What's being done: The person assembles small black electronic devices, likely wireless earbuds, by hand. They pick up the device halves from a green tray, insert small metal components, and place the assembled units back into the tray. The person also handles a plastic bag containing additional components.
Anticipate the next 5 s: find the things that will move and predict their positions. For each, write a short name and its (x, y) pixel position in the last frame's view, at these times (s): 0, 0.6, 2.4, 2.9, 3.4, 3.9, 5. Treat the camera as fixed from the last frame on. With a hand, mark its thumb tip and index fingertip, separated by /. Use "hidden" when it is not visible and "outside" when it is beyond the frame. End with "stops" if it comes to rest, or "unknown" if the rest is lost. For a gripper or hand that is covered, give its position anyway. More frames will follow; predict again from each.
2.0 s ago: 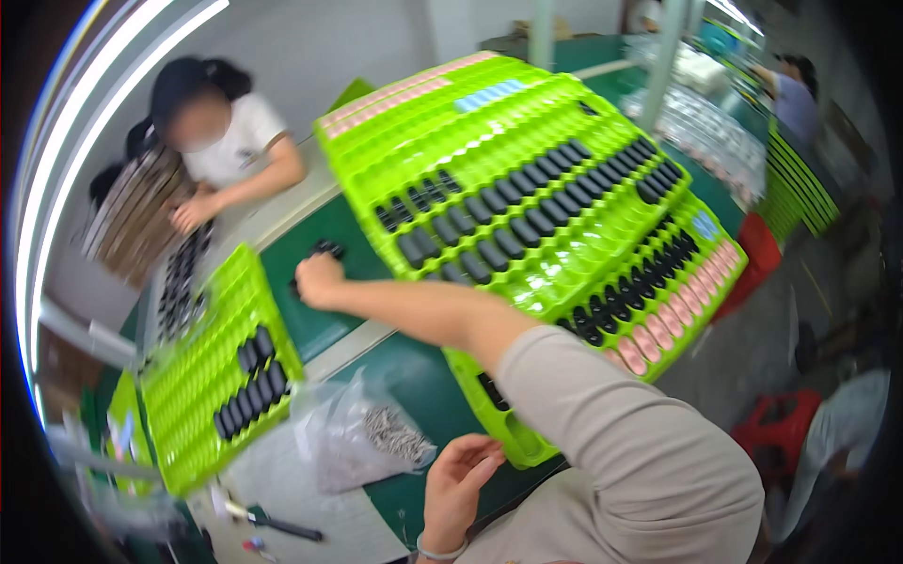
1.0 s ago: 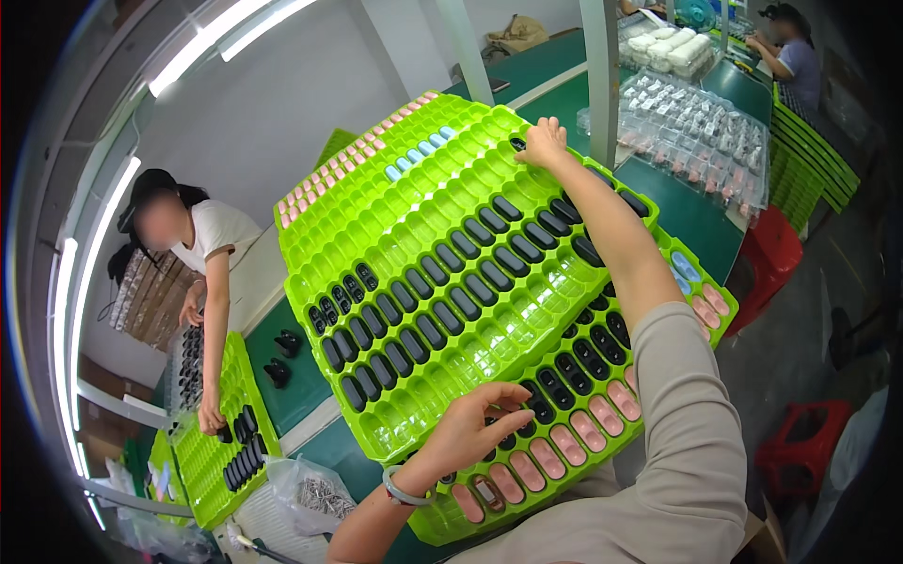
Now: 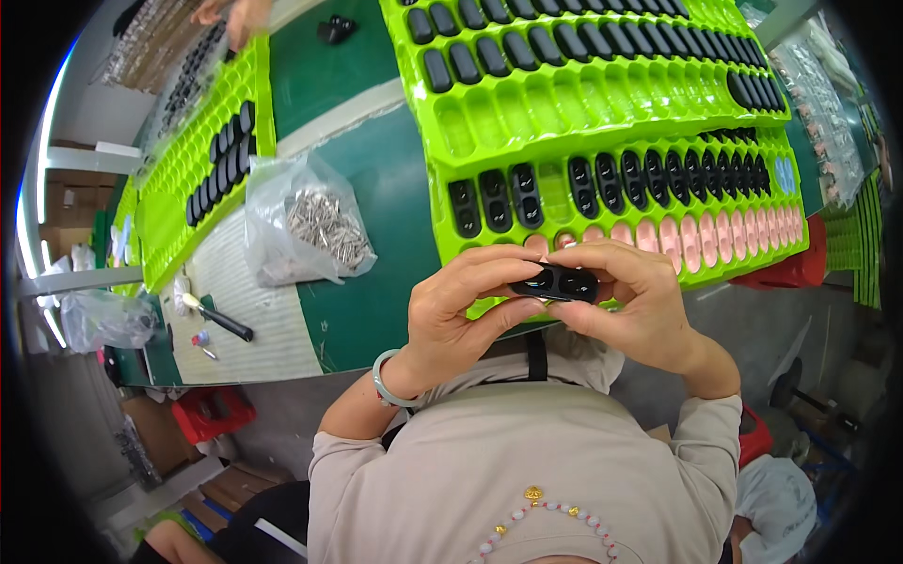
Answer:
black earbud case insert with lid: (556, 282) (492, 298) (524, 347) (674, 263) (714, 251) (730, 225) (514, 294)
black earbud case shell: (676, 3) (676, 3) (676, 3) (676, 3) (677, 16) (708, 61) (490, 295)
left hand: (534, 302)/(533, 267) (503, 321)/(492, 299) (508, 367)/(529, 296) (580, 32)/(577, 10) (671, 5)/(675, 8) (660, 74)/(699, 59) (498, 329)/(498, 258)
right hand: (562, 310)/(557, 257) (533, 315)/(533, 295) (545, 340)/(519, 346) (663, 291)/(638, 262) (703, 267)/(683, 236) (734, 248)/(690, 213) (527, 316)/(518, 286)

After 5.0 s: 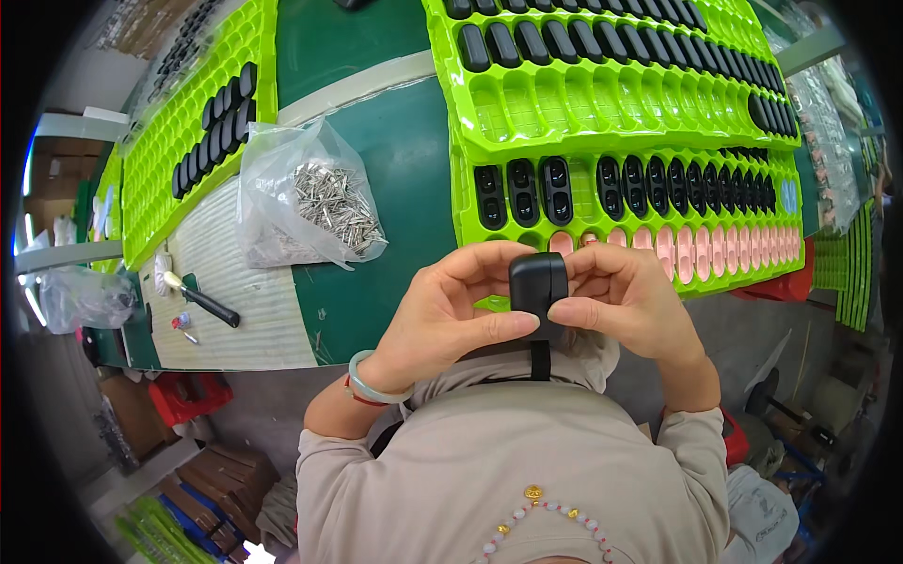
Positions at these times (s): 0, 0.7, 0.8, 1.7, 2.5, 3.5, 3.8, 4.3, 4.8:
black earbud case insert with lid: (559, 293) (532, 299) (511, 292) hidden hidden hidden (341, 7) stops
black earbud case shell: (531, 293) (496, 302) (478, 299) (316, 14) (319, 11) (324, 18) stops
small metal hinge pin: hidden hidden hidden hidden hidden (380, 222) (433, 247) (623, 252) (649, 249)
left hand: (531, 327)/(530, 252) (489, 308)/(512, 258) (476, 299)/(494, 247) (376, 256)/(381, 239) (376, 246)/(375, 239) (358, 212)/(363, 192) (411, 244)/(410, 217) (568, 223)/(520, 206) (559, 253)/(545, 225)
right hand: (559, 316)/(548, 283) (554, 297)/(525, 276) (538, 292)/(513, 264) (324, 21)/(341, 4) (328, 41)/(342, 22) (437, 262)/(441, 229) (447, 251)/(433, 259) (630, 256)/(628, 250) (651, 261)/(656, 249)

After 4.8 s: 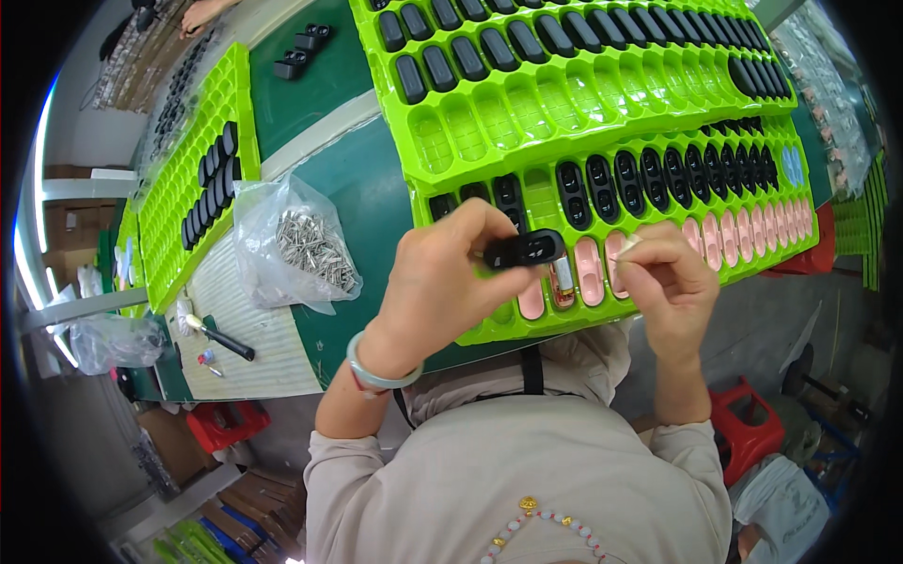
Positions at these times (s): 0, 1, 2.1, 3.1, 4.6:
black earbud case insert with lid: (525, 250) (479, 366) (488, 405) (468, 429) (483, 438)
small metal hinge pin: (614, 258) (500, 348) (511, 388) (485, 422) (501, 431)
left hand: (520, 271)/(501, 245) (480, 393)/(493, 353) (498, 425)/(504, 390) (465, 454)/(478, 427) (478, 462)/(493, 435)
right hand: (617, 271)/(621, 258) (508, 348)/(522, 347) (524, 392)/(542, 387) (509, 433)/(492, 420) (512, 433)/(507, 420)

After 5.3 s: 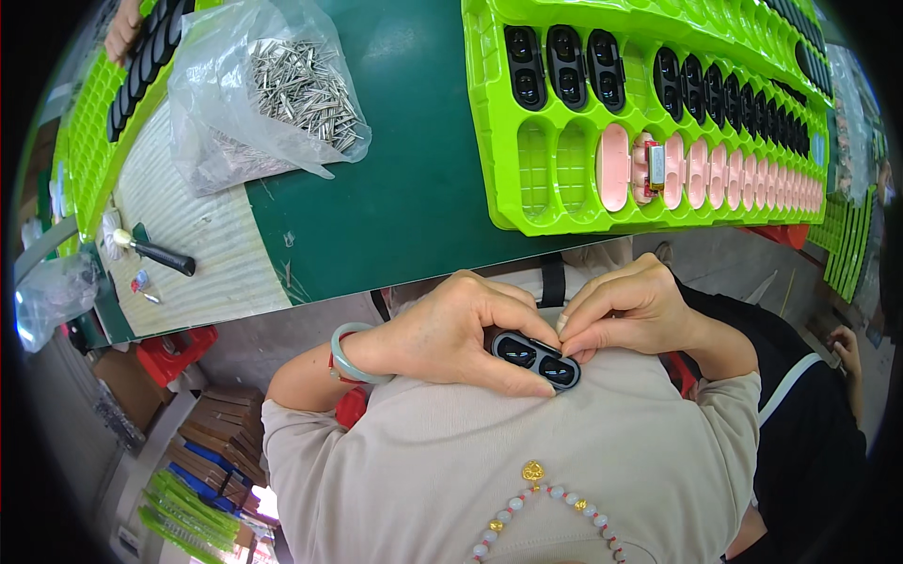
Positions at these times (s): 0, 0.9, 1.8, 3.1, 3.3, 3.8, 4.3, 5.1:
black earbud case insert with lid: (535, 360) (709, 175) (809, 205) (575, 189) (562, 191) (555, 167) (456, 1) outside
black earbud case shell: (803, 59) (803, 59) (789, 56) (519, 190) (516, 193) (506, 176) (417, 41) outside
left hand: (532, 395)/(549, 357) (697, 203)/(691, 144) (788, 43)/(797, 52) (506, 194)/(522, 135) (504, 204)/(516, 139) (506, 189)/(517, 127) (407, 53)/outside (329, 118)/(321, 122)
right hand: (570, 346)/(570, 335) (659, 231)/(681, 146) (801, 216)/(799, 184) (589, 218)/(562, 154) (576, 219)/(552, 159) (576, 194)/(545, 151) (526, 78)/(512, 24) outside

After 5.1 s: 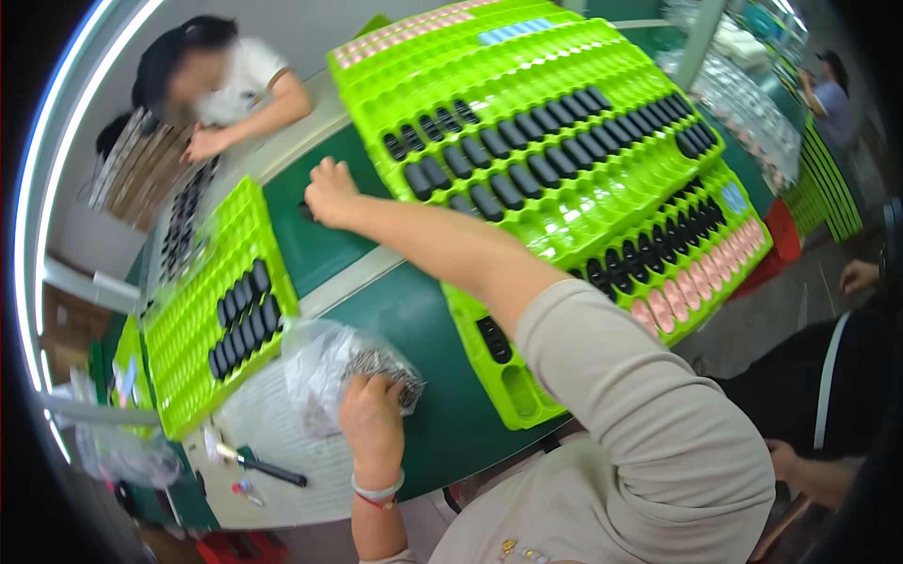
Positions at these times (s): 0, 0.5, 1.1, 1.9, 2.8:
black earbud case insert with lid: (360, 237) (328, 201) (328, 201) (328, 201) hidden
black earbud case insert with lid: (539, 317) (539, 317) (539, 317) (567, 328) (553, 470)
small metal hinge pin: hidden hidden (586, 394) (614, 340) (569, 454)
left hand: (396, 387)/(392, 390) (400, 389)/(396, 384) (568, 409)/(578, 391) (542, 336)/(557, 315) (537, 464)/(558, 457)
right hand: (317, 206)/(319, 199) (411, 281)/(397, 254) (597, 394)/(600, 380) (625, 342)/(627, 337) (581, 451)/(578, 448)

